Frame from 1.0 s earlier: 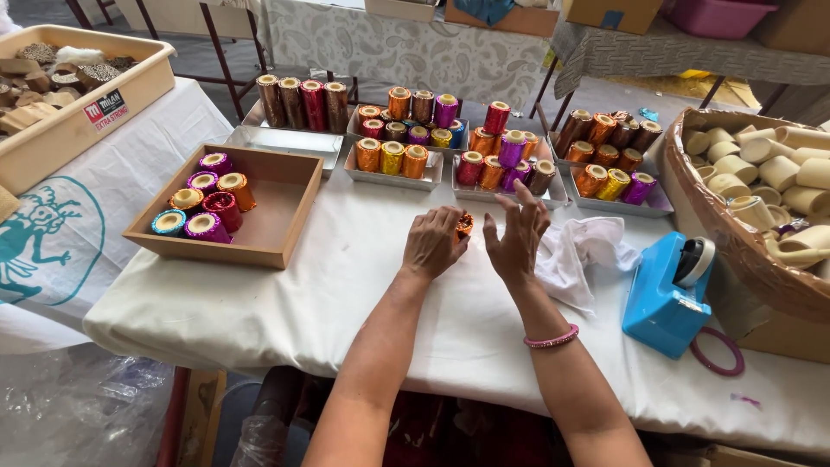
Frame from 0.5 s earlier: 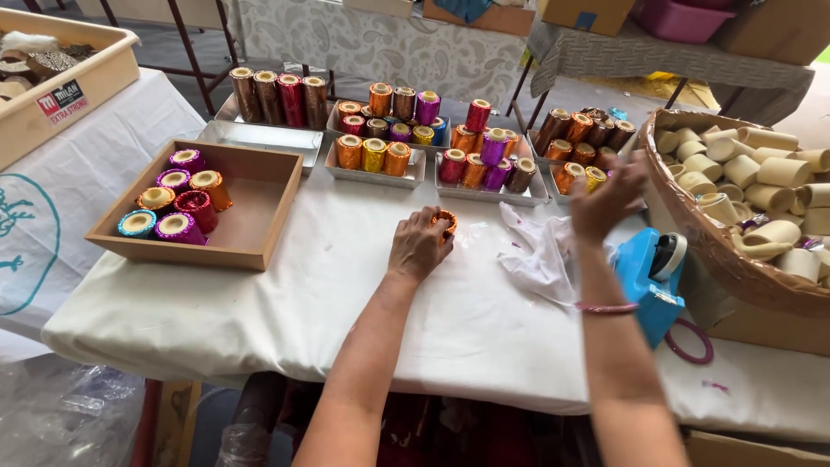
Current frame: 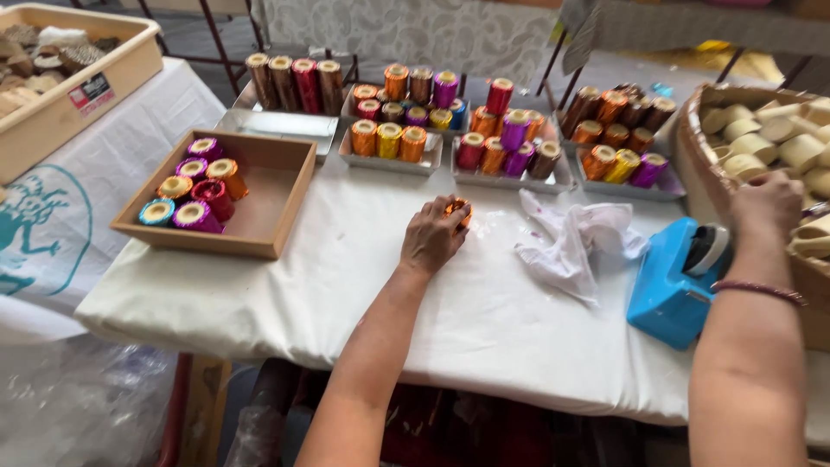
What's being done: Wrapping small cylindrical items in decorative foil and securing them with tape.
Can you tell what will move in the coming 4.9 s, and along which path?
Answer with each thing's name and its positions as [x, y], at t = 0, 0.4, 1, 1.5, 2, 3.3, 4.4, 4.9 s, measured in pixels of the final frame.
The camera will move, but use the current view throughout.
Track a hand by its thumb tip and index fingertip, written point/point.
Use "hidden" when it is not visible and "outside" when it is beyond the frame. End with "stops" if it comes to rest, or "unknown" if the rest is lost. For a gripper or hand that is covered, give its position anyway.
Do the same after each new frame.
left hand: [464, 232]/[467, 209] [466, 236]/[465, 214] [473, 233]/[468, 217] [474, 231]/[464, 186] [468, 228]/[462, 190] [471, 230]/[462, 204] [473, 236]/[457, 187] [467, 237]/[449, 190]
right hand: [744, 182]/[754, 181] [735, 200]/[730, 219] [599, 150]/[600, 151] [477, 213]/[476, 205] [467, 221]/[466, 213] [472, 216]/[474, 209] [484, 207]/[483, 201] [467, 220]/[475, 198]

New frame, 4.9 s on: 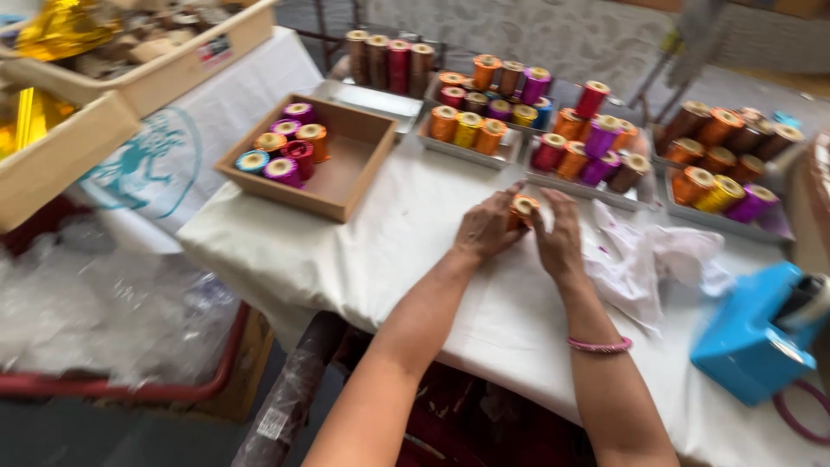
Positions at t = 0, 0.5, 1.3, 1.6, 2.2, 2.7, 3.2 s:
orange foil-wrapped cylinder: [521, 213] [371, 140] [332, 136] [336, 120] [326, 123] hidden hidden
small cardboard ring cap: [524, 205] [370, 131] [333, 128] [338, 113] [327, 117] hidden hidden
left hand: [528, 227]/[518, 176] [386, 147]/[354, 106] [337, 152]/[325, 116] [344, 131]/[324, 109] [330, 137]/[312, 104] [318, 118]/[319, 117] [331, 113]/[323, 115]
right hand: [531, 209]/[544, 189] [526, 213]/[548, 189] [519, 228]/[536, 205] [519, 230]/[537, 206] [522, 235]/[534, 212] [516, 236]/[527, 213] [516, 239]/[523, 222]

